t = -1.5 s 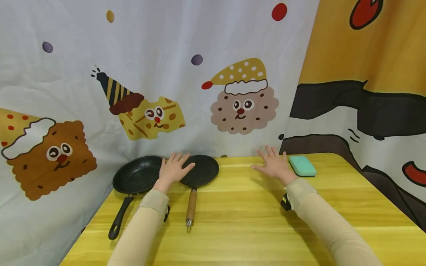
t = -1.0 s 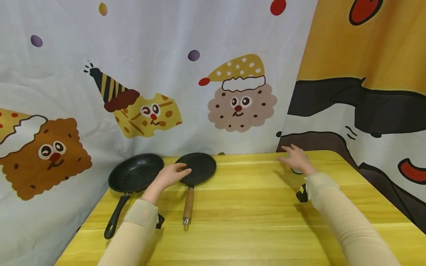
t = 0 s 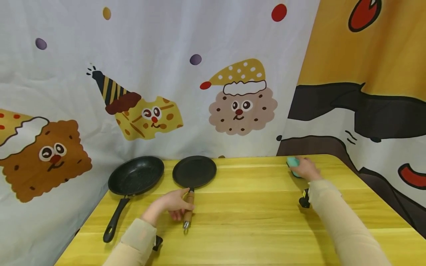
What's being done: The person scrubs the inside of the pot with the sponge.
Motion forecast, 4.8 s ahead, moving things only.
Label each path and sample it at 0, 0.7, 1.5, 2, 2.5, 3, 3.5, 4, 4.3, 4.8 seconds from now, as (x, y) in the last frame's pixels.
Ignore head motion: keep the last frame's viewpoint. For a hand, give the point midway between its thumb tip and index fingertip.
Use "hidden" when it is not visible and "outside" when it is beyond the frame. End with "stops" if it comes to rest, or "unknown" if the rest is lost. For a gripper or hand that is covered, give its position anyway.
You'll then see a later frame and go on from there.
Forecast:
small flat black pan with wooden handle: (194, 174) (195, 173) (201, 174) (213, 174) (223, 174) stops
mint green sponge: (296, 166) (287, 165) (274, 162) (259, 163) (242, 167) (240, 171) (236, 178) stops
left hand: (192, 197) (195, 199) (203, 200) (215, 202) (228, 203) (231, 215) (231, 204) stops
right hand: (295, 162) (287, 162) (272, 160) (258, 162) (240, 167) (237, 172) (235, 180) (235, 183) stops

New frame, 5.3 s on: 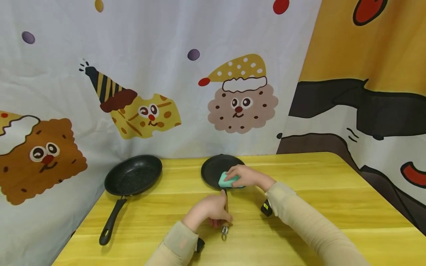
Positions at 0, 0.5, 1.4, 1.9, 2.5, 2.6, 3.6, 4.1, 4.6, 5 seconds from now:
mint green sponge: (230, 180) (228, 180) (225, 179) (226, 180) (222, 179) (220, 179) (210, 173) (209, 168) (211, 166) (212, 165)
right hand: (229, 184) (225, 185) (222, 185) (223, 185) (219, 185) (218, 185) (208, 176) (207, 171) (209, 169) (211, 169)

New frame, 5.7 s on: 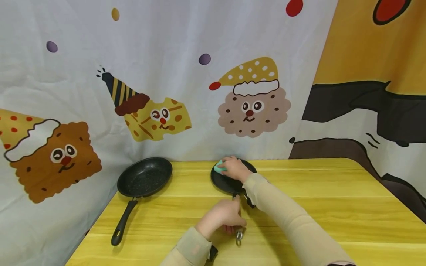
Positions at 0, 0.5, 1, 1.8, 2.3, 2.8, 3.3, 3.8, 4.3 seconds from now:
mint green sponge: (222, 167) (234, 165) (242, 169) (248, 176) (254, 181) (253, 185) (248, 187) (244, 188) (238, 187)
right hand: (220, 171) (232, 168) (239, 170) (245, 176) (249, 182) (247, 188) (241, 190) (237, 190) (231, 190)

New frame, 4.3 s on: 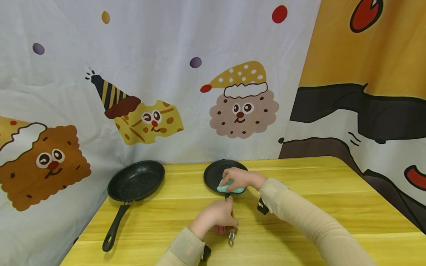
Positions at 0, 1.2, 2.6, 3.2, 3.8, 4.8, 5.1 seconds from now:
mint green sponge: (230, 187) (217, 183) (211, 171) (214, 169) (219, 169) (228, 170) (231, 172)
right hand: (224, 190) (213, 187) (209, 174) (212, 173) (218, 171) (226, 172) (229, 175)

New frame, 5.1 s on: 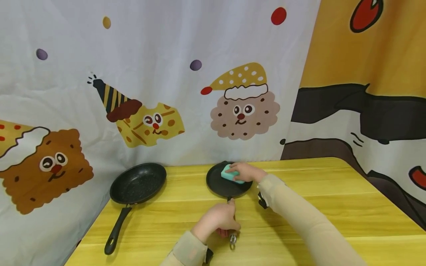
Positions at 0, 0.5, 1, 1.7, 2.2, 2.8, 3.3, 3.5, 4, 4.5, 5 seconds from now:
mint green sponge: (232, 174) (233, 177) (233, 181) (228, 186) (220, 187) (215, 183) (213, 179) (213, 177) (214, 174) (218, 171) (224, 169)
right hand: (230, 177) (231, 180) (231, 185) (225, 190) (218, 190) (213, 187) (212, 182) (212, 181) (213, 178) (217, 175) (223, 172)

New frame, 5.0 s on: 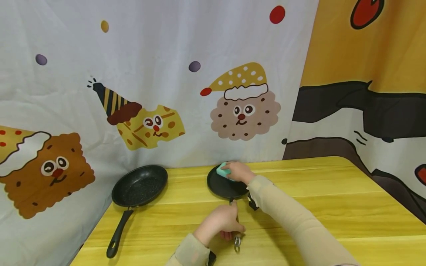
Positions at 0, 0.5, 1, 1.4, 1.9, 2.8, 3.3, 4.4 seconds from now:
mint green sponge: (225, 170) (231, 172) (233, 176) (234, 180) (234, 183) (226, 187) (220, 183) (223, 174)
right hand: (224, 173) (230, 173) (231, 178) (232, 183) (232, 186) (223, 190) (218, 187) (221, 177)

